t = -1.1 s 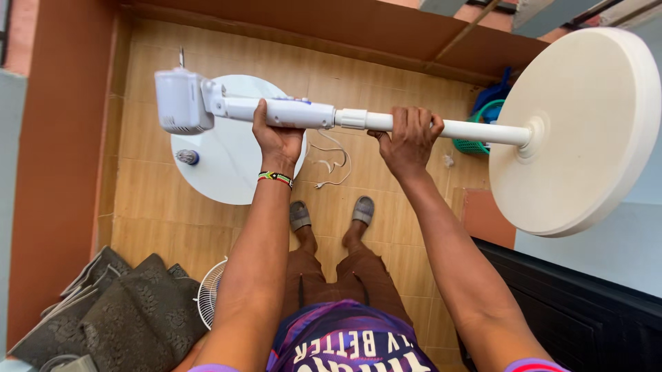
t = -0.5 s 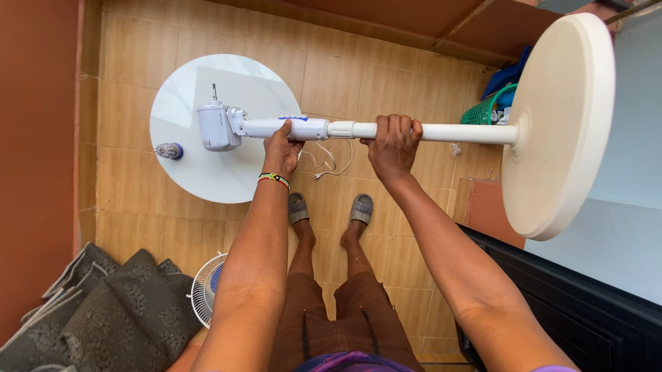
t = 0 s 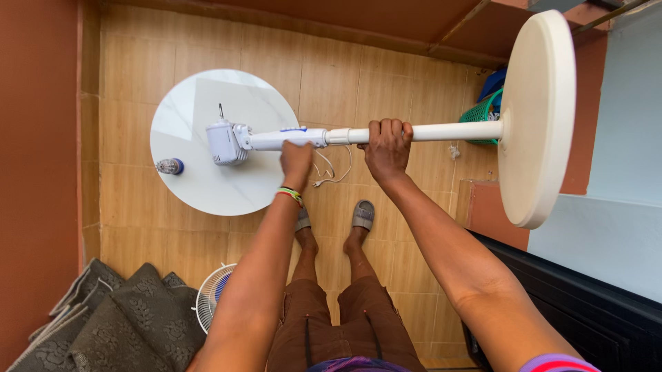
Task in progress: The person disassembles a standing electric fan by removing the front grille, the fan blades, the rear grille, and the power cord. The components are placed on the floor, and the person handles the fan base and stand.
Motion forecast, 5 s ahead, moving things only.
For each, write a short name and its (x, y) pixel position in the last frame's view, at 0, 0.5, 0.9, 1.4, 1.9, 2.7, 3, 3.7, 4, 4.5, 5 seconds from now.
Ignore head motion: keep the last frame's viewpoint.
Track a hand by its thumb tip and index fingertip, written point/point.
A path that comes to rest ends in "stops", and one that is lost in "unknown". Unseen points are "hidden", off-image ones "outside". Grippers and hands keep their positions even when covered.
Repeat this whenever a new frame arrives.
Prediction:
white fan stand with motor and round base: (357, 135) (409, 124) (434, 122) (405, 180) (510, 262) (494, 239) (487, 236) (491, 235) (487, 228) (490, 229) (484, 235)
white ribbed plastic locking nut: hidden hidden hidden (517, 159) (487, 180) (485, 192) (489, 197) (494, 197) (487, 193) (486, 190) (511, 218)
left hand: (310, 137)/(297, 137) (600, 181)/(517, 95) (556, 169)/(512, 97) (482, 191)/(486, 132) (449, 263)/(505, 222) (435, 255)/(471, 206) (427, 242)/(467, 196) (426, 240)/(469, 194) (425, 234)/(467, 188) (426, 238)/(468, 197) (424, 238)/(467, 194)
right hand: (361, 142)/(372, 130) (356, 137)/(360, 126) (372, 133)/(369, 121) (497, 298)/(501, 282) (477, 199)/(495, 156) (465, 201)/(494, 171) (468, 207)/(495, 174) (488, 206)/(504, 168) (478, 214)/(486, 177) (498, 185)/(506, 171) (508, 238)/(516, 209)

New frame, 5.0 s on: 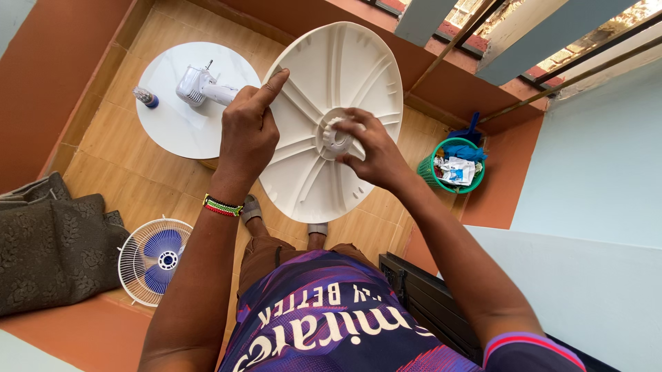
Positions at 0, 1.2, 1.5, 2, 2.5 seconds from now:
right hand: (337, 156)/(338, 125) (346, 153)/(337, 121) (346, 115)/(366, 117) (335, 147)/(348, 105) (337, 145)/(339, 118)

